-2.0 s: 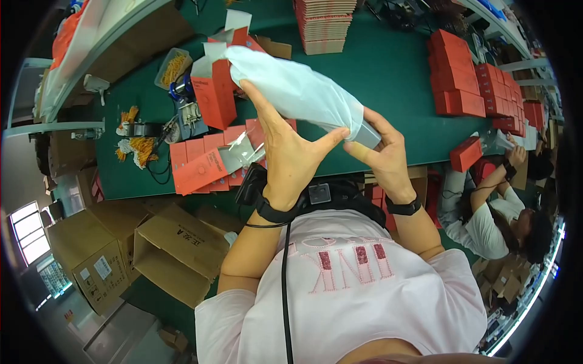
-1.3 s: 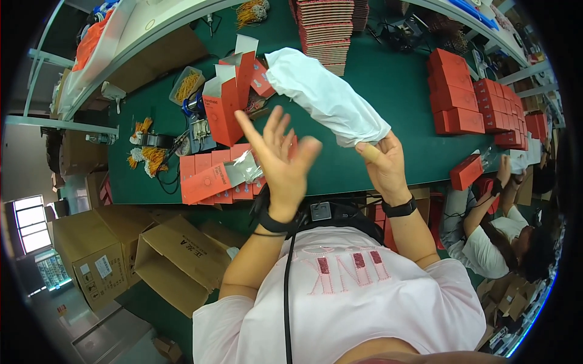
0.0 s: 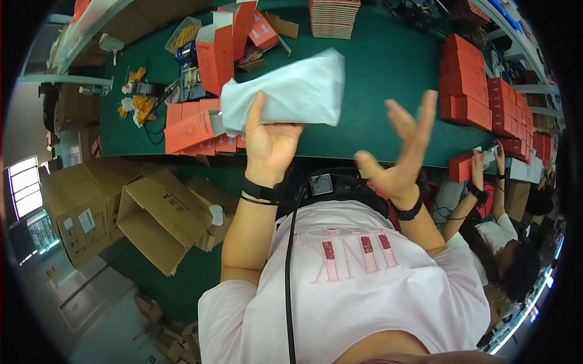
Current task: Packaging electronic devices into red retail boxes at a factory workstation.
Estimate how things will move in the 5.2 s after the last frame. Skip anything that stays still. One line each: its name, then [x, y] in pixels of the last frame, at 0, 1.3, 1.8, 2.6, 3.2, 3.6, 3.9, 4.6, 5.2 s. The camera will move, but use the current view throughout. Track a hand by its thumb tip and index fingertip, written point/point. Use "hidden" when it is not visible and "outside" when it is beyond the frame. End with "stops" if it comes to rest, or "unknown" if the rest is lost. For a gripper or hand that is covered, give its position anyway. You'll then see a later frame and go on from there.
handheld fan in white sleeve: [284, 94] [257, 109] [257, 107] [253, 107] [248, 113] [246, 115] [248, 116] [293, 63] [267, 79]
red handheld fan box: [189, 132] [188, 132] [194, 133] [198, 133] [198, 131] [197, 131] [197, 130] [228, 107] [228, 111]
clear plastic tray: [219, 122] [219, 122] [225, 118] [230, 109] [233, 112] [232, 113] [234, 114] [255, 58] [221, 84]
left hand: [263, 90]/[279, 78] [220, 147]/[203, 106] [229, 140]/[217, 104] [231, 142]/[214, 106] [231, 140]/[214, 105] [231, 141]/[217, 107] [232, 140]/[219, 106] [269, 115]/[240, 79] [276, 113]/[245, 89]
right hand: [354, 155]/[421, 94] [269, 106]/[247, 101] [247, 121]/[240, 114] [275, 115]/[252, 87] [261, 122]/[245, 96] [262, 120]/[246, 98] [266, 115]/[248, 103] [258, 89]/[248, 75] [238, 107]/[218, 97]

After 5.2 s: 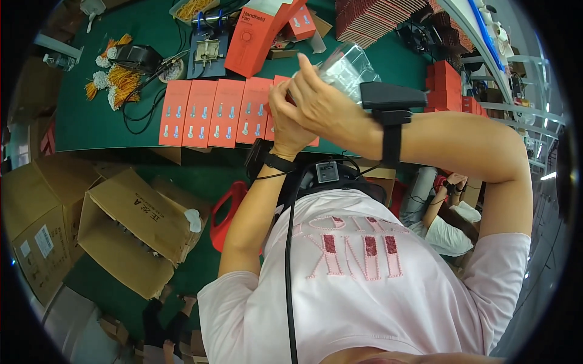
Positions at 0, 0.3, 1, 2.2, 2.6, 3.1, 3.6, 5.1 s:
handheld fan in white sleeve: [342, 77] [296, 104] [299, 98] [284, 115] [286, 116] [295, 122] [294, 114] [304, 110]
red handheld fan box: [286, 102] [292, 112] [305, 101] [297, 113] [300, 112] [306, 118] [306, 109] [309, 112]
clear plastic tray: [348, 71] [335, 77] [304, 94] [287, 113] [297, 112] [303, 119] [301, 112] [301, 109]
left hand: [327, 114]/[301, 80] [325, 121]/[294, 81] [315, 125]/[264, 67] [290, 147]/[262, 77] [293, 149]/[270, 83] [303, 160]/[280, 92] [301, 145]/[281, 78] [299, 112]/[297, 90]
right hand: [303, 100]/[282, 82] [312, 109]/[280, 77] [347, 108]/[327, 67] [332, 138]/[318, 120] [330, 123]/[326, 107] [325, 153]/[323, 125] [324, 136]/[325, 118] [328, 124]/[321, 110]

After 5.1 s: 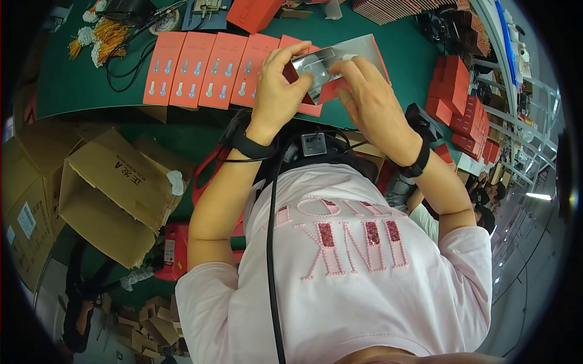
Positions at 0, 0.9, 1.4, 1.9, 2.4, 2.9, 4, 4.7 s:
red handheld fan box: [321, 76] [363, 76] [461, 80] [487, 112] [490, 123] [485, 114] [407, 43] [403, 36]
clear plastic tray: [314, 71] [321, 85] hidden hidden hidden hidden hidden hidden
red handheld fan box: [310, 106] [310, 106] [310, 106] [310, 106] [310, 106] [310, 106] [310, 106] [327, 98]
left hand: [308, 75]/[309, 49] [337, 100]/[306, 46] [404, 96]/[386, 14] [431, 125]/[435, 47] [440, 138]/[448, 68] [439, 126]/[451, 69] [261, 140]/[243, 126] [323, 126]/[298, 102]
right hand: [342, 93]/[337, 76] [338, 92]/[348, 56] [406, 76]/[405, 50] [448, 118]/[444, 96] [459, 134]/[456, 112] [431, 121]/[452, 94] [396, 54]/[403, 8] [348, 85]/[351, 82]

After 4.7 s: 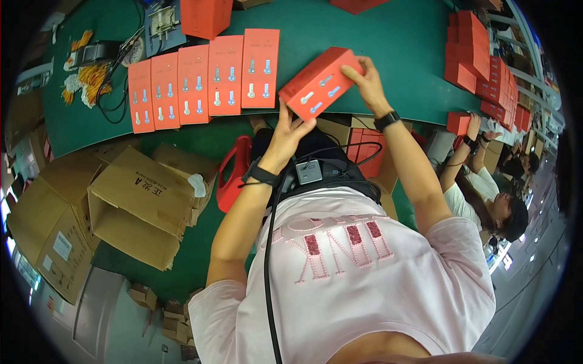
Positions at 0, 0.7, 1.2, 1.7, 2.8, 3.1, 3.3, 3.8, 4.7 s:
red handheld fan box: [321, 84] [310, 80] [210, 88] [200, 97] [246, 111] [221, 105] [212, 102] [198, 97] [170, 92]
clear plastic tray: hidden hidden hidden hidden hidden hidden hidden [261, 79] [227, 72]
left hand: [315, 119]/[290, 94] [309, 142]/[287, 14] [237, 97]/[223, 57] [242, 105]/[232, 63] [265, 138]/[263, 85] [271, 118]/[251, 62] [265, 113]/[242, 57] [244, 117]/[233, 56] [208, 100]/[208, 49]
right hand: [342, 64]/[347, 58] [292, 56]/[262, 49] [262, 75]/[265, 48] [242, 79]/[241, 70] [305, 102]/[295, 74] [314, 79]/[279, 69] [314, 91]/[290, 87] [255, 107]/[240, 64] [223, 68]/[226, 68]

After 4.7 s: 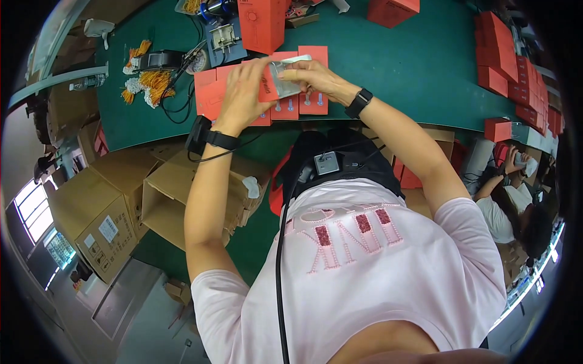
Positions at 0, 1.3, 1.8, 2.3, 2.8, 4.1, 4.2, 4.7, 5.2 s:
red handheld fan box: [239, 93] [224, 102] [215, 106] stops
handheld fan in white sleeve: [288, 80] [284, 83] [264, 67] [244, 80] [238, 117] [286, 106] [285, 107] [275, 78] [301, 59]
clear plastic tray: [286, 78] [275, 84] [273, 96] stops
left hand: [271, 101]/[271, 60] [287, 99]/[273, 63] [277, 58]/[232, 33] [183, 73]/[213, 51] [146, 121]/[173, 98] [196, 73]/[219, 53] [195, 72]/[217, 51] [288, 65]/[271, 48] [316, 59]/[316, 43]
right hand: [283, 75]/[284, 76] [286, 72]/[289, 65] [295, 23]/[290, 10] [291, 102]/[288, 92] [302, 136]/[301, 135] [342, 145]/[314, 126] [343, 145]/[313, 124] [331, 126]/[321, 83] [339, 105]/[337, 58]

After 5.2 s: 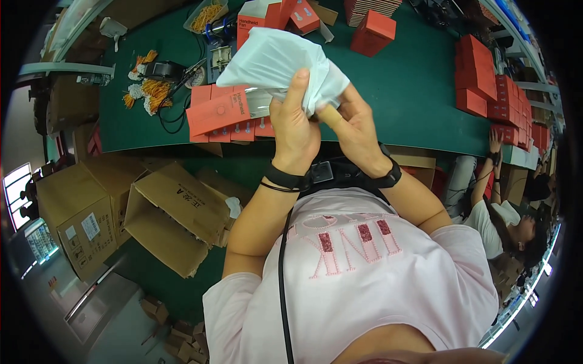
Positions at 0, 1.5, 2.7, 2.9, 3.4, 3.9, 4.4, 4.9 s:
red handheld fan box: [219, 113] [219, 113] [253, 97] [275, 74] [364, 95] [371, 95] [362, 94] [364, 98]
handheld fan in white sleeve: [284, 71] [308, 138] [275, 90] [272, 79] [356, 94] [364, 93] hidden hidden
clear plastic tray: [260, 102] [260, 102] [255, 83] [260, 72] [358, 90] [368, 88] hidden hidden
left hand: [296, 70]/[298, 60] [288, 145]/[276, 102] [273, 113]/[248, 76] [293, 102]/[243, 59] [362, 116]/[351, 77] [364, 117]/[355, 80] [363, 119]/[346, 79] [362, 120]/[363, 85]
right hand: [313, 109]/[314, 73] [311, 147]/[292, 127] [276, 125]/[273, 87] [301, 119]/[319, 25] [361, 103]/[381, 77] [385, 88]/[385, 83] [356, 109]/[366, 83] [370, 106]/[376, 82]

